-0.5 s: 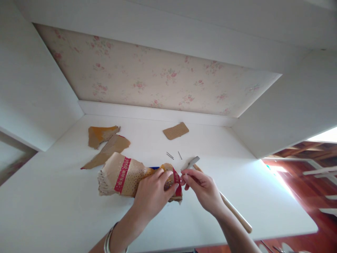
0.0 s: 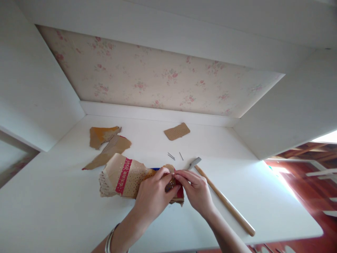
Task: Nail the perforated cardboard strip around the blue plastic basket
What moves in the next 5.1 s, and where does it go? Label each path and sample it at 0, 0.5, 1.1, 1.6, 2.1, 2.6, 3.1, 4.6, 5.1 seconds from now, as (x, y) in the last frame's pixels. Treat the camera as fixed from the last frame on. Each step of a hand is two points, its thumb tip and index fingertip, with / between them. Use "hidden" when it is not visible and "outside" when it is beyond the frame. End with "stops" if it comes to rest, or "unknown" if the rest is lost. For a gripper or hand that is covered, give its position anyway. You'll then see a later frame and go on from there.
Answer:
wooden-handled hammer: (202, 174) (202, 174) (202, 174) (202, 174) (202, 174) (201, 171) (194, 188) stops
left hand: (177, 185)/(175, 181) (173, 183)/(177, 173) (173, 178)/(177, 176) (173, 175)/(174, 182) (172, 177)/(173, 183) (172, 178)/(174, 181) (172, 178)/(173, 182) stops
right hand: (178, 176)/(174, 177) (177, 178)/(179, 165) (177, 181)/(177, 168) (189, 182)/(187, 177) (193, 181)/(191, 175) (205, 179)/(203, 183) (202, 197)/(199, 215) stops

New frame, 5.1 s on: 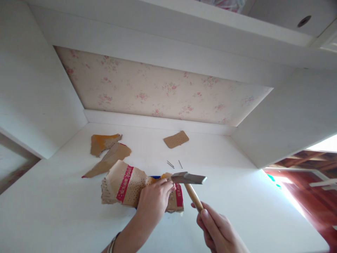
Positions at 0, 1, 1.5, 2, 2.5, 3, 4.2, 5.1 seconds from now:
wooden-handled hammer: (193, 196) (194, 196) (192, 195) (186, 198) (186, 198) (190, 199) (206, 186) (206, 186)
small steel nail: (181, 164) (181, 164) (181, 164) (181, 164) (181, 164) (181, 164) (181, 164) (185, 174)
left hand: (171, 187)/(171, 192) (172, 188)/(171, 193) (172, 188)/(173, 192) (177, 194)/(171, 178) (176, 195)/(167, 172) (176, 194)/(168, 172) (178, 201)/(168, 203) (178, 207)/(172, 196)
right hand: (201, 208)/(197, 225) (200, 207)/(196, 225) (198, 206)/(196, 223) (195, 206)/(193, 222) (194, 208)/(195, 225) (196, 211)/(194, 225) (195, 179)/(196, 175) (193, 173)/(187, 169)

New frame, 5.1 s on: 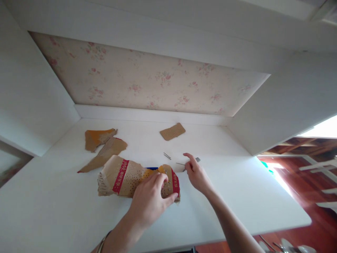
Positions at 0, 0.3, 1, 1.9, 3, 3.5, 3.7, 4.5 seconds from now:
wooden-handled hammer: (197, 160) (197, 160) (197, 160) (197, 160) (197, 160) (197, 160) (197, 160) (201, 169)
small steel nail: (181, 164) (183, 174) (186, 174) (172, 178) hidden hidden hidden hidden
left hand: (173, 194)/(167, 185) (174, 190)/(174, 181) (174, 188)/(172, 176) (174, 188)/(173, 178) (174, 184)/(177, 177) (171, 180)/(177, 178) (171, 179)/(176, 179) (170, 180)/(173, 183)
right hand: (188, 163)/(183, 159) (191, 174)/(185, 173) (186, 186)/(183, 185) (176, 179)/(174, 180) (176, 183)/(175, 172) (173, 183)/(173, 172) (174, 187)/(177, 170) (203, 178)/(199, 182)

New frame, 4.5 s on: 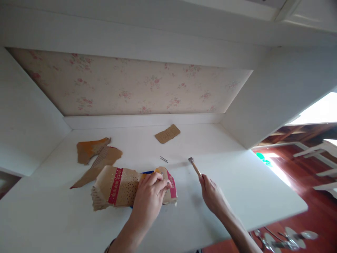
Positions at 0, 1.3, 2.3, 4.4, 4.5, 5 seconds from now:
wooden-handled hammer: (196, 170) (187, 195) (185, 195) (184, 193) (183, 194) (173, 194)
left hand: (167, 184)/(170, 188) (166, 186)/(168, 190) (165, 186)/(168, 190) (166, 185)/(167, 191) (166, 186)/(168, 191) (172, 191)/(168, 180)
right hand: (200, 178)/(198, 183) (193, 203)/(185, 206) (193, 203)/(186, 210) (193, 202)/(186, 208) (192, 202)/(185, 209) (191, 204)/(189, 214)

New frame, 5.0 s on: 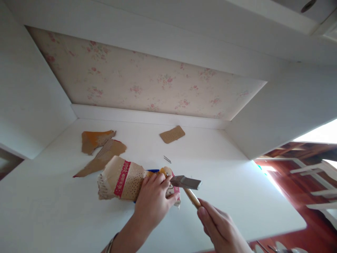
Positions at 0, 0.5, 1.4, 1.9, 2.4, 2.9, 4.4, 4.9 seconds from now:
wooden-handled hammer: (192, 197) (190, 195) (201, 190) (197, 173) (203, 173) stops
small steel nail: (167, 160) (167, 160) (167, 160) (167, 160) (167, 160) hidden hidden (183, 179)
left hand: (176, 192)/(173, 181) (176, 194)/(173, 178) (176, 194)/(171, 174) (177, 194)/(171, 175) (175, 191)/(171, 177) (162, 180)/(169, 177) (161, 183)/(167, 181) (172, 187)/(171, 179)
right hand: (199, 209)/(195, 218) (201, 207)/(196, 216) (205, 199)/(200, 209) (198, 177)/(198, 179) (182, 169)/(181, 168) (170, 163)/(171, 157) (184, 185)/(187, 176) (185, 183)/(181, 179)

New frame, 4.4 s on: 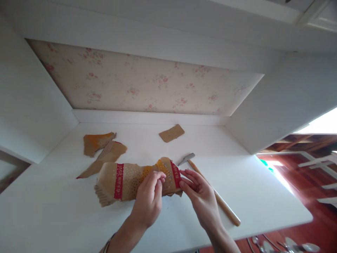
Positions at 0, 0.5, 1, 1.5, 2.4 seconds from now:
small steel nail: hidden (180, 175) (172, 178) hidden hidden
left hand: (159, 181)/(164, 178) (170, 184)/(169, 176) (172, 184)/(172, 178) (170, 185)/(172, 180) (170, 179)/(173, 182)
right hand: (181, 181)/(184, 172) (182, 179)/(178, 176) (174, 180)/(170, 178) (172, 181)/(166, 181) (172, 182)/(172, 177)

